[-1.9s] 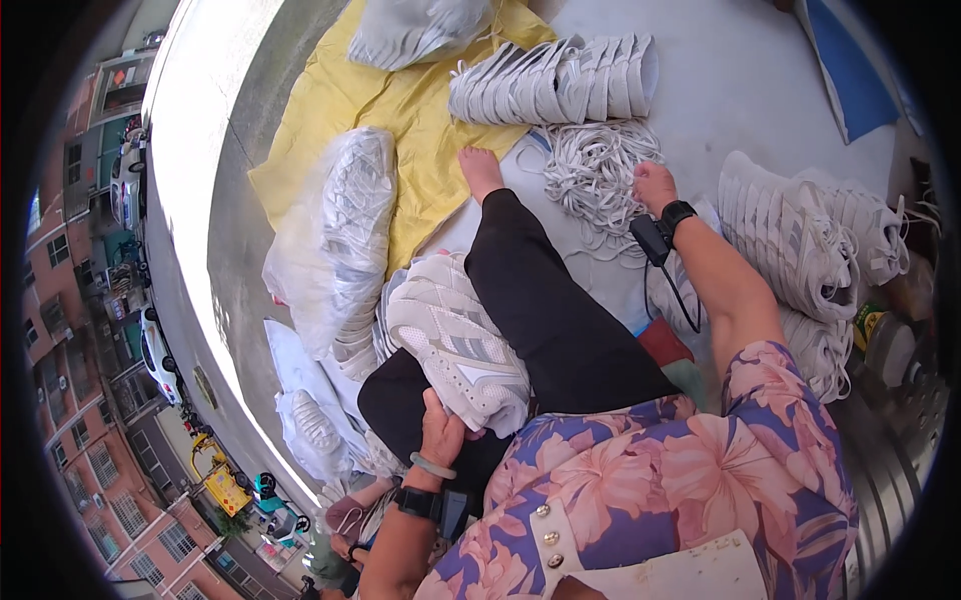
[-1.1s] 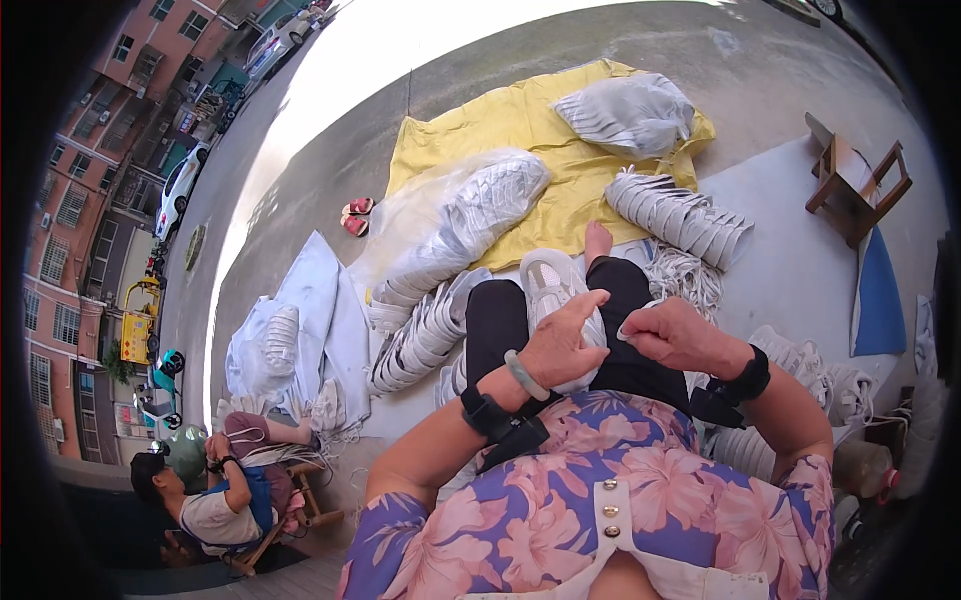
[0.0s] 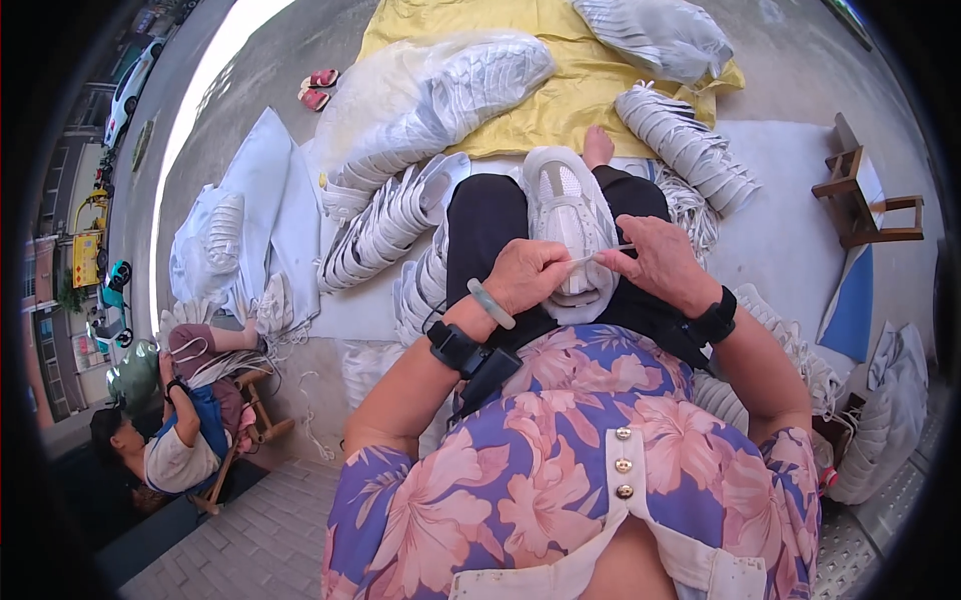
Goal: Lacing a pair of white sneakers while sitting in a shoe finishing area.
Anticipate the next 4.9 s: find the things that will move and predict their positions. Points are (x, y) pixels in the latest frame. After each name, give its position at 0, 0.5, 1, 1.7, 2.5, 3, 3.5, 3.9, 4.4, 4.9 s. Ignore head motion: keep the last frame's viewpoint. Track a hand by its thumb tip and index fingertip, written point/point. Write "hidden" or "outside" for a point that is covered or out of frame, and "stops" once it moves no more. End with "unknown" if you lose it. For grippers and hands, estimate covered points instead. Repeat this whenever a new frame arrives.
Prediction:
white shoelace: (589, 259) (611, 266) (595, 261) (604, 247) (585, 226) (575, 218) (573, 216) (571, 216) (568, 217) (575, 214)
left hand: (569, 268)/(563, 271) (596, 274)/(586, 277) (566, 261)/(565, 259) (575, 262)/(572, 260) (578, 236)/(571, 228) (567, 227)/(555, 215) (569, 228)/(556, 216) (568, 225)/(558, 215) (566, 224)/(562, 214) (568, 224)/(571, 211)
right hand: (610, 255)/(635, 239) (615, 265)/(627, 265) (626, 258)/(631, 260) (637, 245)/(642, 249) (604, 229)/(600, 230) (596, 215)/(600, 220) (595, 214)/(602, 217) (591, 213)/(594, 217) (580, 212)/(583, 202) (580, 211)/(581, 203)

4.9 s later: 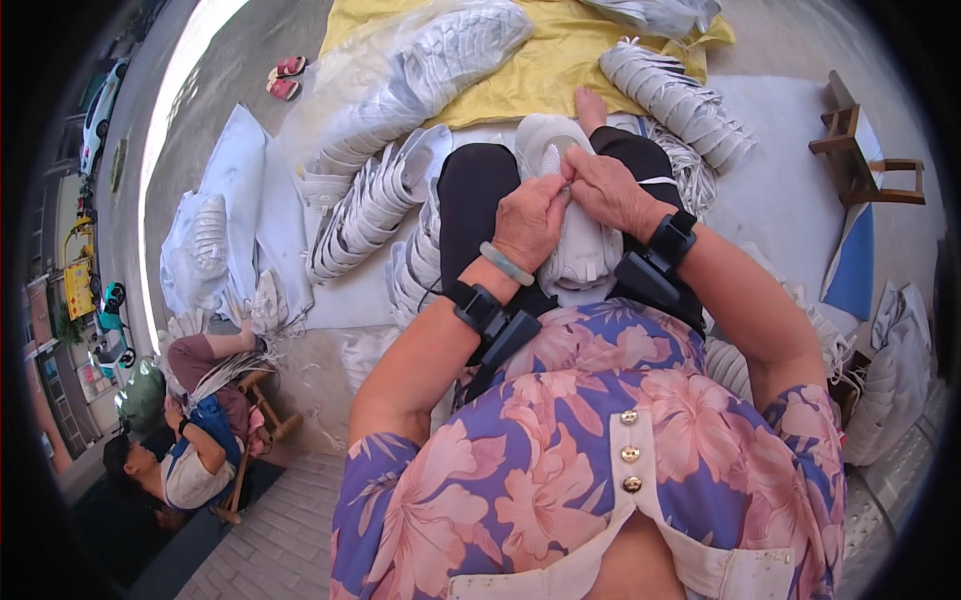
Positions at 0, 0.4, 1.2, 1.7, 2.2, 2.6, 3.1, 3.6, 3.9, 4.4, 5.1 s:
white shoelace: (568, 183) (564, 177) (544, 188) (582, 181) (581, 186) (571, 183) (600, 192) (624, 208) (594, 196) (565, 174) (563, 178)
left hand: (561, 195)/(563, 181) (565, 190)/(558, 185) (434, 218)/(427, 200) (454, 180)/(455, 183) (293, 166)/(295, 169) (262, 185)/(264, 185) (182, 186)/(184, 185) (158, 213)/(158, 215) (122, 231)/(122, 228) unknown
right hand: (573, 179)/(573, 171) (575, 178)/(573, 171) (646, 190)/(647, 180) (727, 194)/(725, 187) (750, 181)/(756, 184) (717, 222)/(730, 224) (768, 166)/(778, 171) (908, 188)/(913, 186) (888, 114)/(883, 99) (581, 93)/(582, 90) (595, 93)/(595, 91)

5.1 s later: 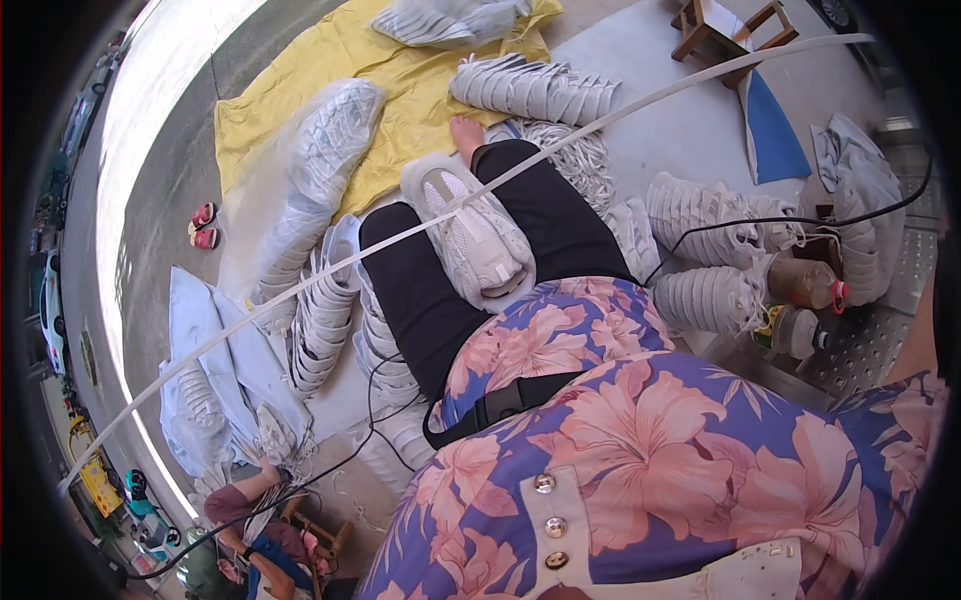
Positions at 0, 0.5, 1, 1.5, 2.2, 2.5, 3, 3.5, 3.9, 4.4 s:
white shoelace: (455, 211) (485, 236) (463, 231) (448, 214) (461, 179) (457, 172) (434, 177) (427, 206) (428, 215) (441, 221)
left hand: (89, 494)/(96, 499) (285, 398)/(287, 409) (445, 280)/(453, 269) (458, 249)/(467, 227) (428, 249)/(426, 206) (419, 244)/(414, 200) (404, 246)/(402, 245) (435, 269)/(437, 280) (437, 259)/(441, 267) (427, 237)/(430, 242)
right hand: (458, 123)/(458, 121) (711, 141)/(720, 158) (523, 224)/(535, 234) (483, 199)/(481, 203) (533, 133)/(529, 137) (521, 147)/(517, 151) (482, 205)/(482, 207) (479, 199)/(481, 200) (478, 199)/(479, 196) (481, 206)/(495, 202)

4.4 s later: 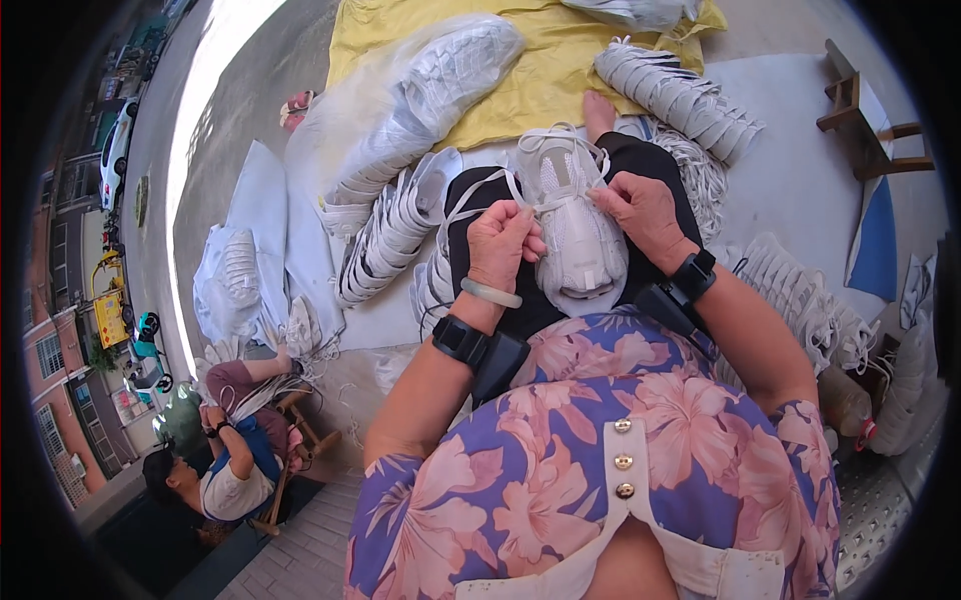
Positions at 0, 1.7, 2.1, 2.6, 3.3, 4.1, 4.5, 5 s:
white shoelace: (550, 198) (526, 174) (527, 182) (533, 180) (525, 176) (528, 173) stops
left hand: (530, 208)/(532, 214) (557, 193)/(548, 195) (574, 224)/(552, 190) (554, 230)/(538, 197) (543, 213)/(531, 203) (540, 220)/(540, 210) (539, 217)/(553, 213) (541, 213)/(554, 209)
right hand: (595, 199)/(610, 200) (580, 236)/(581, 191) (587, 204)/(581, 183) (572, 218)/(576, 185) (561, 216)/(566, 182) (567, 208)/(570, 183) (568, 204)/(567, 183) (557, 215)/(565, 215)

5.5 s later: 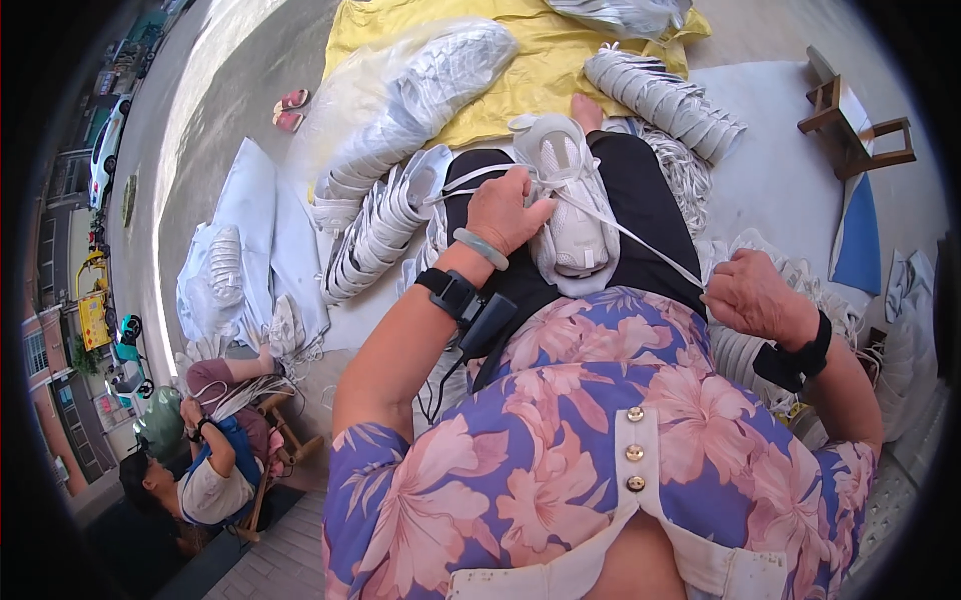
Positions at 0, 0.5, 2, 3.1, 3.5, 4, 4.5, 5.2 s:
white shoelace: (593, 214) (572, 187) (597, 229) (587, 207) (591, 209) (592, 198) (602, 206) (528, 164)
left hand: (546, 207)/(532, 196) (557, 197)/(553, 184) (553, 194)/(550, 180) (586, 197)/(532, 128) (575, 195)/(540, 124) (574, 185)/(572, 140) (590, 185)/(587, 184) (346, 281)/(345, 292)
right hand: (706, 300)/(727, 301) (614, 228)/(628, 253) (688, 317)/(701, 312) (602, 213)/(611, 185) (599, 201)/(607, 192) (605, 193)/(600, 188) (599, 189)/(585, 185) (595, 180)/(594, 174)

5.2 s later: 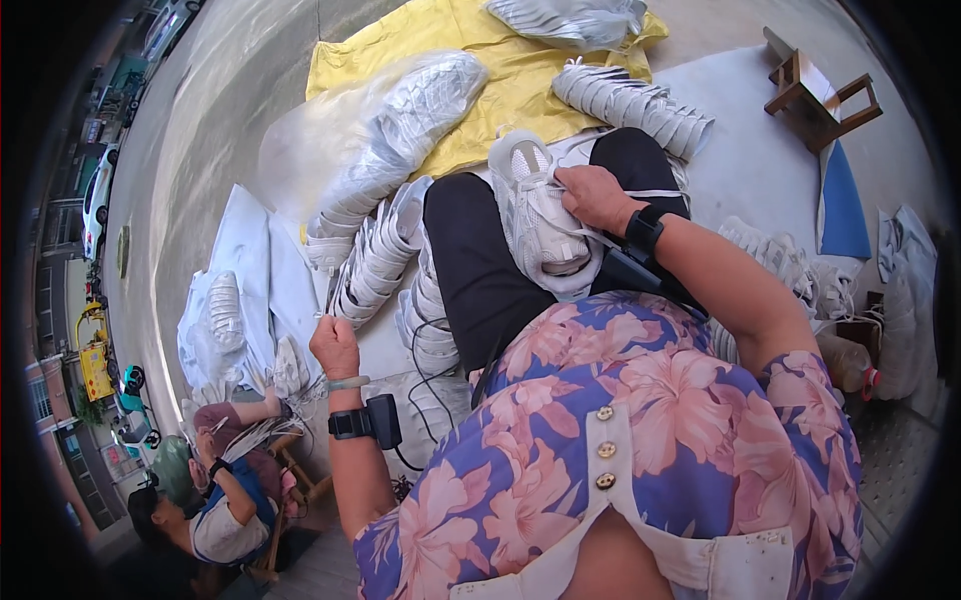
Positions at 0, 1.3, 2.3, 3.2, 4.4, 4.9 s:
white shoelace: (503, 186) (541, 177) (552, 177) (480, 232) (559, 201) (558, 193)
left hand: (343, 315)/(343, 325) (527, 170)/(528, 172) (500, 158)/(516, 162) (253, 367)/(265, 373) (558, 218)/(557, 219) (561, 221)/(561, 228)
right hand: (567, 193)/(566, 187) (563, 197)/(551, 178) (614, 113)/(609, 105) (632, 175)/(631, 178) (559, 187)/(546, 193) (566, 165)/(547, 173)

